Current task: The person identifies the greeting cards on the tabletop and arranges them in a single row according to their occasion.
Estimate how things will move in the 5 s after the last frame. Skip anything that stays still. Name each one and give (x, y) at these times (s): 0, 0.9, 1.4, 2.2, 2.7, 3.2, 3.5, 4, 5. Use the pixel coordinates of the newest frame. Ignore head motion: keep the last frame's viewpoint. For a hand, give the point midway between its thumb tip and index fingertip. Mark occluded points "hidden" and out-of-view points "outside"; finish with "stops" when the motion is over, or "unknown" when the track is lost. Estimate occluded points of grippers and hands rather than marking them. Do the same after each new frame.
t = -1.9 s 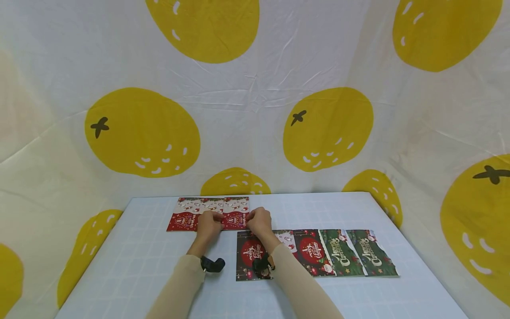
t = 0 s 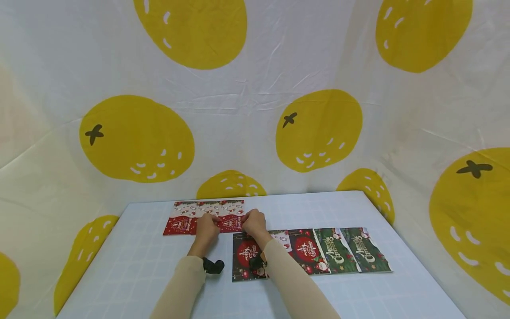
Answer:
left hand: (217, 227) (218, 227) (223, 223) (260, 231) (265, 237) (262, 236) (261, 236) (258, 237) (263, 240)
right hand: (241, 227) (239, 226) (249, 217) (280, 222) (287, 230) (286, 232) stops

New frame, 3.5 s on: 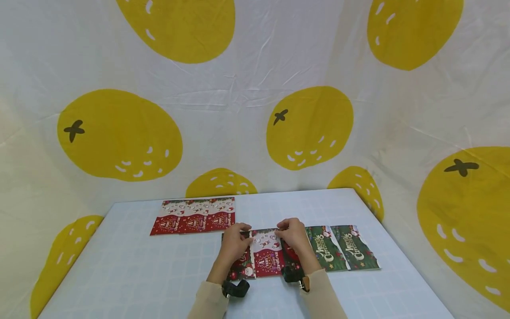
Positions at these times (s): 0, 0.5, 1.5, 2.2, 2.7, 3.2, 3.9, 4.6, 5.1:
red and white Christmas card: (267, 253) (265, 252) (267, 251) (269, 251) (269, 251) (268, 250) (266, 246) (265, 242) (269, 232)
right hand: (276, 231) (276, 232) (275, 233) (275, 232) (275, 232) (275, 230) (272, 230) (273, 226) (282, 219)

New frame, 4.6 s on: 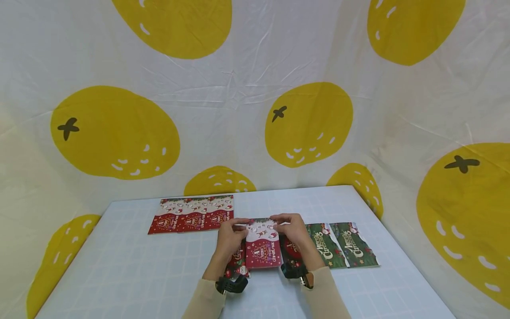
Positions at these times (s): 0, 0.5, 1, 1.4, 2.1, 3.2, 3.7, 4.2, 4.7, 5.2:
red and white Christmas card: (263, 243) (268, 232) (270, 228) (268, 226) (257, 215) (253, 215) (250, 215) (247, 210) stops
left hand: (247, 228) (252, 233) (254, 237) (251, 234) (240, 226) (236, 225) (235, 225) (232, 221) stops
right hand: (272, 224) (281, 217) (285, 214) (282, 215) (268, 223) (264, 225) (262, 224) (258, 219) (254, 216) (254, 217)

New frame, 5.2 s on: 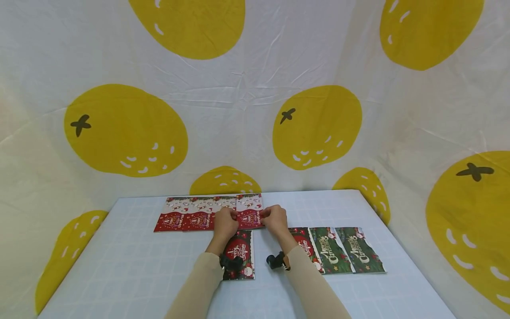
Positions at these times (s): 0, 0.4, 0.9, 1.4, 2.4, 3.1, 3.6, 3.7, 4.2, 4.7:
left hand: (235, 219) (235, 219) (235, 220) (236, 221) (236, 221) (235, 219) (227, 223) (224, 225) (220, 234) (223, 237)
right hand: (259, 218) (259, 219) (259, 219) (260, 220) (260, 220) (258, 218) (260, 218) (258, 221) (251, 235) (249, 237)

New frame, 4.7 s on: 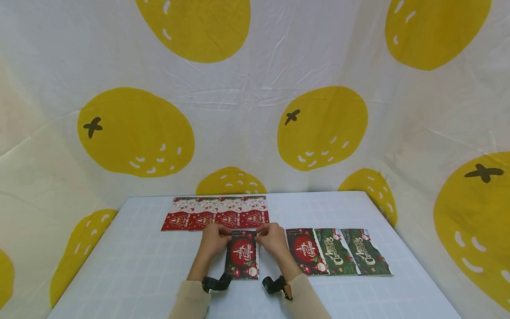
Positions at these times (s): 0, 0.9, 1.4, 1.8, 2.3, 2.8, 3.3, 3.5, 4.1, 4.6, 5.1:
dark Christmas card with red circle: (242, 254) (243, 249) (246, 246) (254, 235) (258, 231) (256, 226) (246, 217) (242, 215) (244, 216) (255, 215) (271, 208)
left hand: (228, 237) (227, 230) (229, 229) (235, 234) (241, 241) (238, 237) (229, 230) (227, 229) (229, 231) (241, 227) (259, 218)
right hand: (254, 237) (252, 231) (255, 229) (266, 223) (273, 220) (269, 220) (257, 227) (255, 230) (257, 231) (268, 228) (284, 221)

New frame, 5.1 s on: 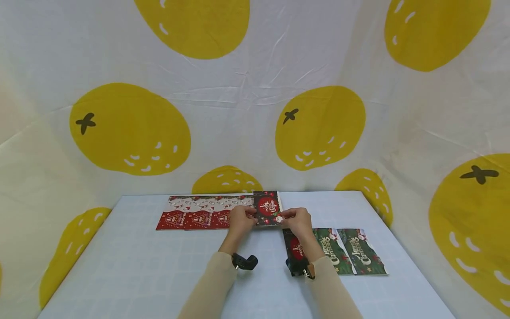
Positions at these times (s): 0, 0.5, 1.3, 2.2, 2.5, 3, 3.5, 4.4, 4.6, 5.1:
left hand: (256, 218) (263, 217) (264, 219) (264, 220) (264, 220) (264, 221) (265, 221) (277, 222) (282, 228) (287, 236)
right hand: (281, 220) (287, 220) (288, 221) (288, 221) (288, 221) (287, 222) (288, 222) (296, 218) (303, 223) (311, 235)

